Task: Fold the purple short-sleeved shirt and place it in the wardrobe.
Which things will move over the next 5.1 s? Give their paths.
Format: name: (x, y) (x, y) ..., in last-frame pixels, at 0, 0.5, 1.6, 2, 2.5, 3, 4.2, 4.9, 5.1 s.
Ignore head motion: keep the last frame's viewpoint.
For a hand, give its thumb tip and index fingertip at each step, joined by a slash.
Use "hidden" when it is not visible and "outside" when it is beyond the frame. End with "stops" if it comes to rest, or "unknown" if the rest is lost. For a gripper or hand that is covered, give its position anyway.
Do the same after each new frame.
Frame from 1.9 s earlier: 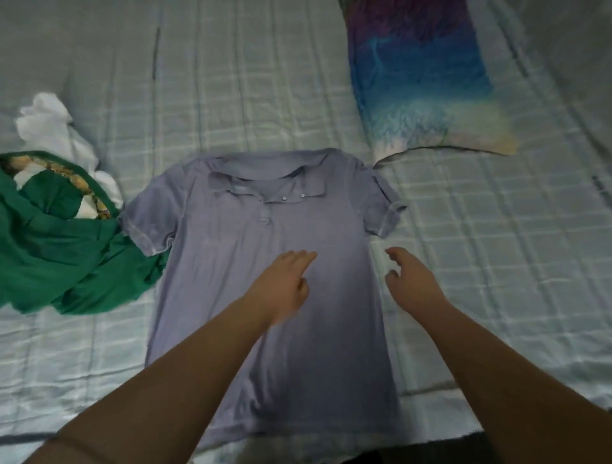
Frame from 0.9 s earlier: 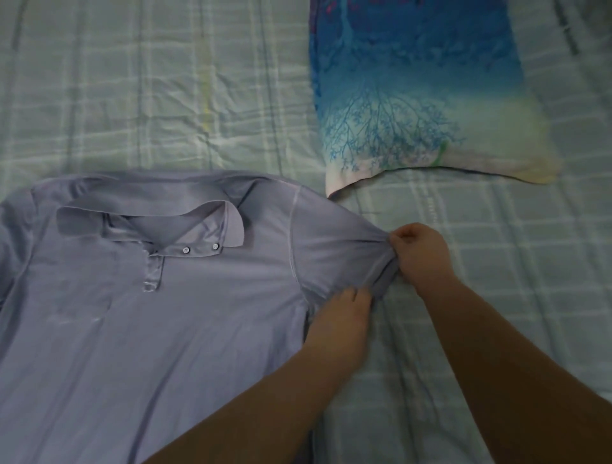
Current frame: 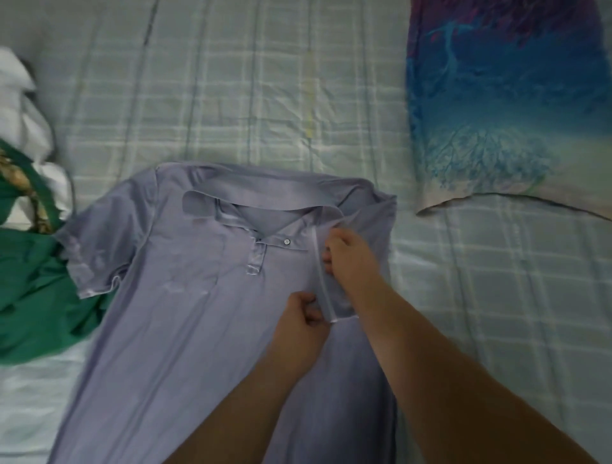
purple short-sleeved shirt: (239, 335) (210, 336) (184, 301) (205, 326) (198, 391) (230, 351) (238, 381) (212, 442) outside
left hand: (327, 324)/(317, 304) (132, 278)/(129, 272) (30, 198)/(29, 207) (136, 206)/(143, 210) (139, 303)/(160, 280) (149, 278)/(156, 275) outside/(70, 457) outside outside
right hand: (331, 237)/(325, 240) (200, 244)/(196, 236) (69, 288)/(79, 239) (115, 282)/(115, 259) (208, 320)/(219, 297) (221, 260)/(220, 265) outside outside outside

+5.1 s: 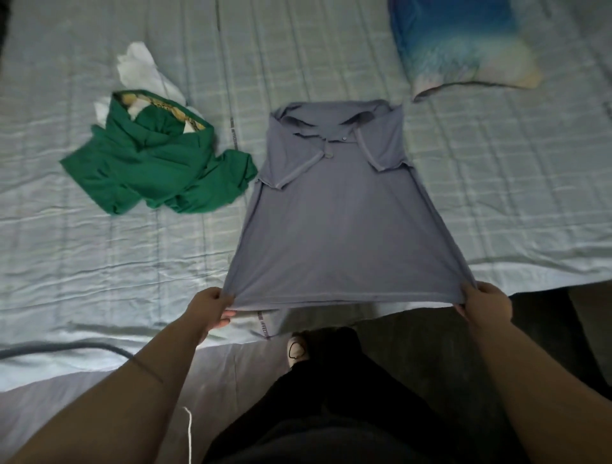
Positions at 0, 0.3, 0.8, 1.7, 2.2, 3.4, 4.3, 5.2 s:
purple short-sleeved shirt: (344, 210) (342, 229) (341, 183) (338, 164) (335, 175) (353, 171) (344, 158) (287, 154)
left hand: (232, 296)/(233, 300) (223, 308)/(226, 311) (225, 191)/(229, 190) (283, 124)/(281, 113) (311, 140)/(307, 124) (401, 127)/(407, 123) (378, 105)/(383, 97) (243, 120)/(241, 107)
right hand: (464, 287)/(462, 285) (476, 306)/(475, 307) (468, 194)/(466, 190) (389, 116)/(393, 111) (353, 143)/(358, 127) (407, 185)/(416, 181) (385, 161)/(390, 158) (248, 177)/(249, 173)

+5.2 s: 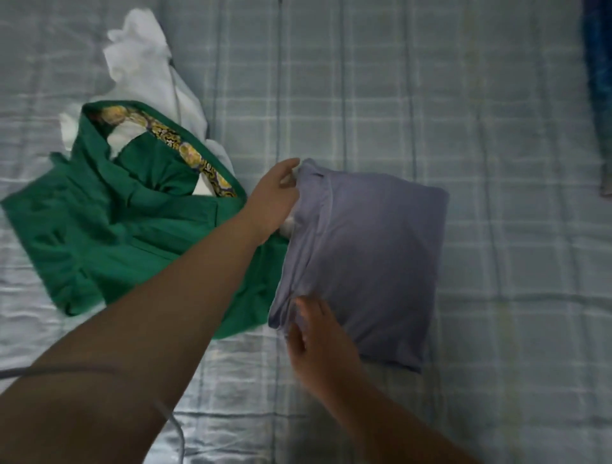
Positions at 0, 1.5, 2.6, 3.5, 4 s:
purple short-sleeved shirt: (363, 263) (394, 399) (406, 399) (396, 379) (396, 378)
left hand: (298, 192)/(297, 165) outside (323, 367)/(332, 367) (395, 394)/(387, 352) (344, 387)/(308, 394)
right hand: (293, 325)/(293, 301) outside (481, 362)/(467, 364) (416, 387)/(418, 345) (446, 375)/(463, 377)

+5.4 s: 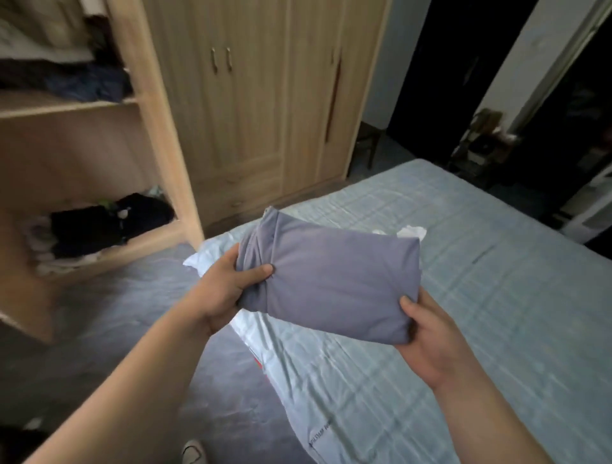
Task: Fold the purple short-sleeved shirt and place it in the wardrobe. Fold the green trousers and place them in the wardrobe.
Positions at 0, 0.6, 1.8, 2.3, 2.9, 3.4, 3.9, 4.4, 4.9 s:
purple short-sleeved shirt: (333, 279) (46, 182) outside (7, 81) (13, 86) (17, 90) (10, 92) (10, 92) hidden
left hand: (273, 270)/(272, 242) outside outside outside (3, 82)/outside (15, 94)/(10, 86) (20, 92)/(22, 81) (104, 119)/(111, 108) (233, 186)/(252, 173)
right hand: (397, 299)/(385, 271) (124, 185)/(112, 168) (47, 84)/(38, 76) (44, 78)/(42, 78) (26, 89)/(28, 84) (26, 92)/(35, 92) (44, 87)/(54, 82) (125, 129)/(140, 121) (239, 207)/(264, 201)

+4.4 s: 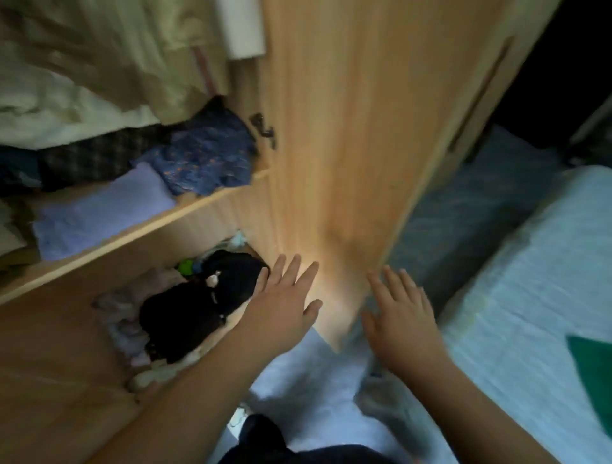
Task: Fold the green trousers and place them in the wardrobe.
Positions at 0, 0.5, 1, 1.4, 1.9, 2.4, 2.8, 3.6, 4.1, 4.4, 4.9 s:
green trousers: (595, 373) (595, 373) (595, 373) (595, 373) outside outside outside outside outside outside outside
left hand: (319, 295)/(316, 257) outside outside outside outside outside outside outside unknown
right hand: (366, 313)/(372, 277) outside outside outside outside outside outside unknown

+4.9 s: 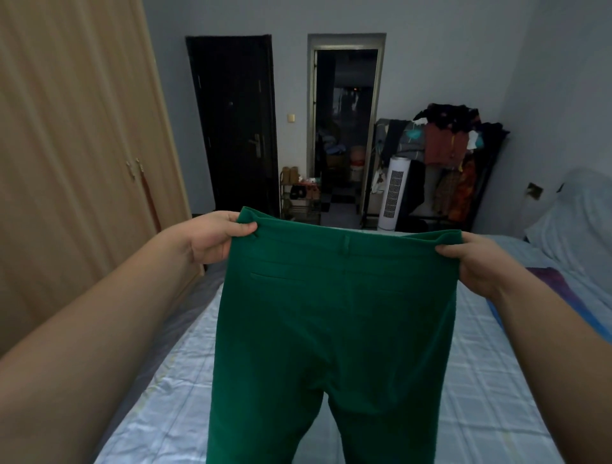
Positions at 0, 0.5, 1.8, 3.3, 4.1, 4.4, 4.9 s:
green trousers: (335, 335) (328, 351) (334, 361) outside (373, 407) (368, 394) (366, 421)
left hand: (258, 229)/(272, 230) (262, 246)/(274, 257) (317, 272)/(332, 269) (166, 364)/(166, 367) (343, 313)/(348, 307) (347, 321)/(350, 316) (345, 372)/(347, 356)
right hand: (436, 252)/(425, 241) (420, 275)/(405, 278) (386, 300)/(386, 272) (352, 453)/(339, 383) (403, 327)/(402, 319) (387, 333)/(389, 330) (384, 364)/(389, 351)

